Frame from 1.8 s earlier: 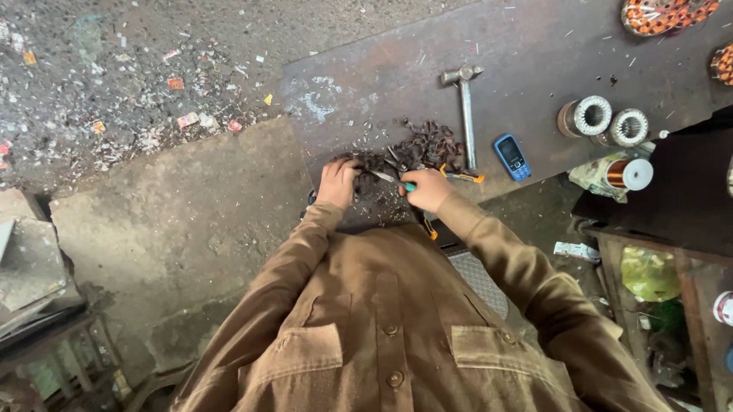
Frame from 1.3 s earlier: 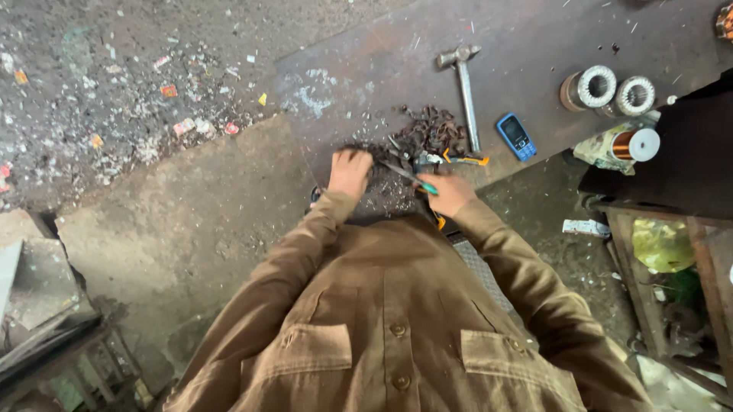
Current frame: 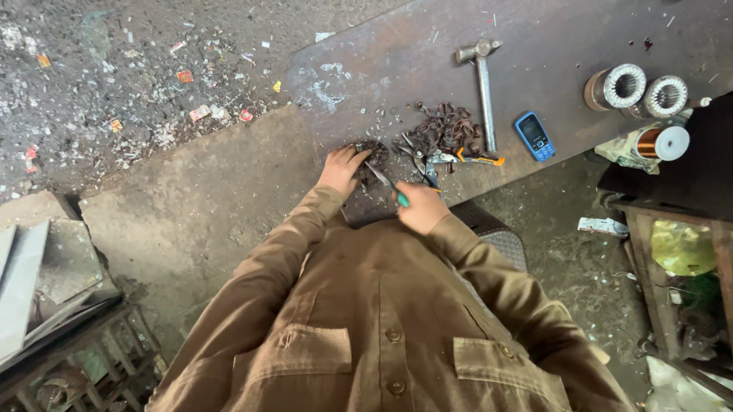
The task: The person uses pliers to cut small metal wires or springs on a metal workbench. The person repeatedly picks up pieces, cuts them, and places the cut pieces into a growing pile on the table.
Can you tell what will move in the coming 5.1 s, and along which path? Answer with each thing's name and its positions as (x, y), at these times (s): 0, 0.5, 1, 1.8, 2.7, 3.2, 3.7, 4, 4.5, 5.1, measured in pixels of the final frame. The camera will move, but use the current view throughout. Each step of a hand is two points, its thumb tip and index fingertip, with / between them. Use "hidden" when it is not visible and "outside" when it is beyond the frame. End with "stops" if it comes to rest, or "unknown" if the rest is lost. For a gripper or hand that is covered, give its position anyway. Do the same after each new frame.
green-handled long-nose pliers: (389, 185) (392, 187) (390, 179) (415, 173) (406, 156) (401, 173) (395, 185) (399, 178) (401, 179) (396, 189)
left hand: (352, 178)/(367, 149) (352, 176)/(367, 144) (352, 174)/(369, 143) (371, 173)/(374, 154) (358, 167)/(371, 145) (353, 171)/(369, 147) (354, 175)/(369, 152) (357, 177)/(364, 159) (364, 176)/(372, 166) (363, 175)/(368, 159)
right hand: (402, 204)/(397, 195) (404, 212)/(387, 195) (406, 204)/(396, 196) (422, 182)/(409, 170) (425, 165)/(416, 171) (420, 193)/(408, 189) (410, 201)/(404, 195) (407, 199)/(398, 190) (414, 189)/(406, 183) (410, 209)/(392, 193)

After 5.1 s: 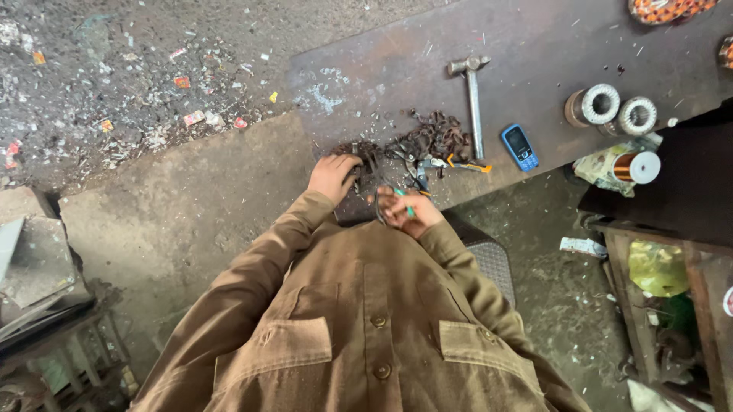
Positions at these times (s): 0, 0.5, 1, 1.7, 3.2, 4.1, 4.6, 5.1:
green-handled long-nose pliers: (386, 190) (406, 167) (393, 175) (390, 183) (390, 175) (414, 173) (405, 171) (405, 164)
left hand: (354, 177)/(360, 161) (350, 176)/(363, 161) (357, 176)/(357, 140) (352, 176)/(354, 147) (345, 170)/(346, 140) (359, 176)/(361, 159) stops
right hand: (399, 209)/(382, 194) (422, 197)/(414, 175) (405, 195)/(401, 180) (401, 209)/(391, 202) (397, 196)/(394, 191) (417, 191)/(407, 180) (417, 186)/(407, 183) (424, 174)/(409, 176)

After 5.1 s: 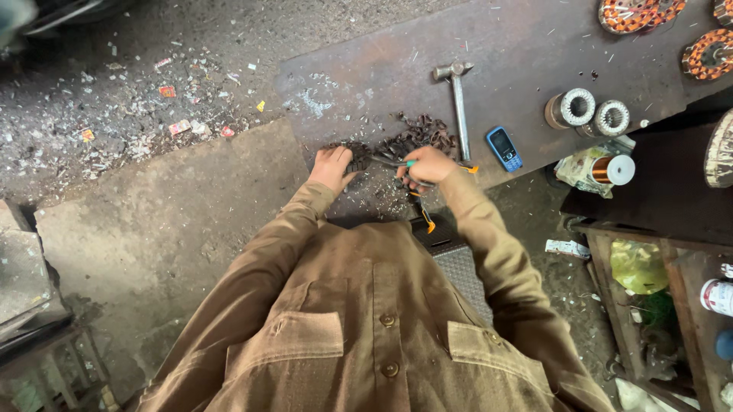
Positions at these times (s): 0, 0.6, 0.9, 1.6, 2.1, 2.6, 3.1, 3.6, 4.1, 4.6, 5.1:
green-handled long-nose pliers: (396, 164) (383, 166) (385, 173) (375, 170) (389, 167) (387, 161) (385, 163) (388, 167) (379, 174) (388, 190) (375, 194)
dark round motor stator with burnt windings: (350, 158) (351, 160) (349, 158) (349, 156) (349, 150) (348, 158) (354, 158) (351, 165) (351, 162) (350, 176) (352, 177)
left hand: (356, 174)/(350, 155) (347, 184)/(350, 155) (347, 182)/(347, 151) (340, 182)/(351, 148) (350, 173)/(355, 156) (348, 178)/(345, 155) (351, 176)/(352, 153) (345, 177)/(354, 152) (338, 175)/(353, 154) (343, 189)/(356, 166) (341, 186)/(355, 167)
right hand: (415, 173)/(400, 176) (402, 178)/(392, 178) (400, 185)/(395, 178) (388, 189)/(383, 186) (410, 200)/(402, 176) (412, 188)/(400, 165) (405, 185)/(392, 166) (405, 189)/(393, 181) (384, 182)/(387, 182) (408, 203)/(393, 199) (391, 219)/(388, 203)

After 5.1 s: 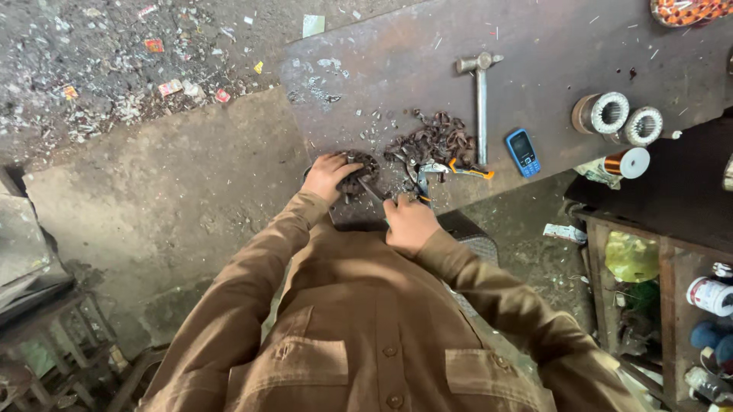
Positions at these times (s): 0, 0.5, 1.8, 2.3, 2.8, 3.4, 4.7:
green-handled long-nose pliers: (379, 197) (391, 200) (401, 192) (405, 183) (404, 184) (398, 197) (405, 184)
left hand: (343, 183)/(359, 164) (342, 189)/(358, 169) (361, 190)/(360, 168) (359, 187)/(359, 170) (353, 186)/(355, 165) (356, 188)/(355, 169) (355, 182)/(359, 167)
right hand: (395, 226)/(392, 208) (408, 218)/(391, 209) (416, 213)/(404, 204) (423, 193)/(409, 196) (417, 195)/(407, 193) (406, 221)/(394, 209) (422, 206)/(412, 184)

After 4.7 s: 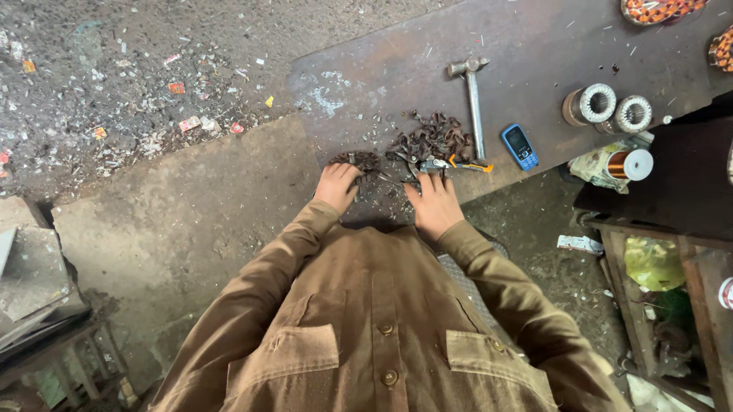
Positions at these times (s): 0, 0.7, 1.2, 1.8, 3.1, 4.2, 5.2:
green-handled long-nose pliers: (401, 184) (399, 182) (384, 194) (389, 202) (378, 195) (392, 182) (394, 178)
left hand: (356, 189)/(359, 174) (345, 185)/(353, 168) (340, 189)/(348, 170) (344, 188)/(349, 176) (340, 189)/(339, 177) (358, 193)/(347, 174) (351, 196)/(350, 167)
right hand: (418, 204)/(407, 184) (419, 202)/(409, 195) (392, 209)/(390, 202) (397, 225)/(388, 211) (394, 211)/(387, 201) (408, 191)/(396, 193) (413, 187)/(400, 187)

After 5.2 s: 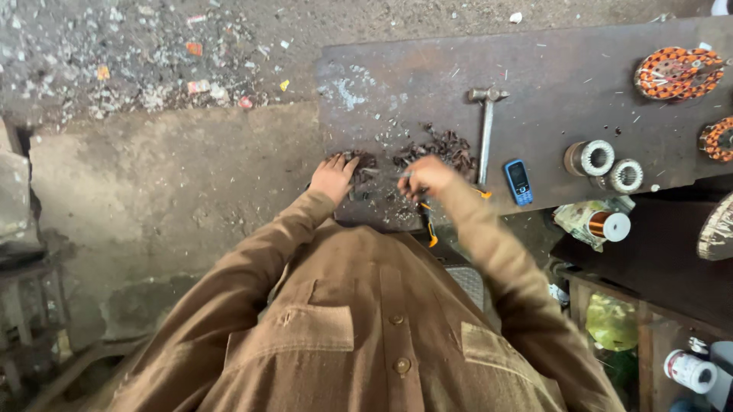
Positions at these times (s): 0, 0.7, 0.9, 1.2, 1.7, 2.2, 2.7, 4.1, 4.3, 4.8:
green-handled long-nose pliers: (396, 174) (382, 186) (377, 199) (386, 190) (379, 185) (399, 183) (399, 181) (401, 189) (397, 193) (389, 197)
dark round motor stator with burnt windings: (354, 168) (352, 170) (355, 173) (359, 173) (355, 168) (357, 162) (361, 164) (367, 175) (368, 174) (362, 175)
left hand: (348, 186)/(353, 157) (346, 190)/(352, 159) (345, 193)/(353, 160) (349, 190)/(354, 163) (350, 184)/(352, 173) (355, 181)/(352, 168) (364, 184)/(360, 150) (358, 190)/(376, 167) (350, 188)/(373, 167) (347, 191)/(368, 163)
right hand: (412, 186)/(400, 184) (401, 205)/(395, 200) (385, 218)/(377, 211) (401, 205)/(392, 196) (393, 200)/(387, 197) (416, 215)/(410, 191) (420, 206)/(411, 183) (414, 217)/(413, 200) (408, 218)/(405, 214) (399, 224)/(390, 211)

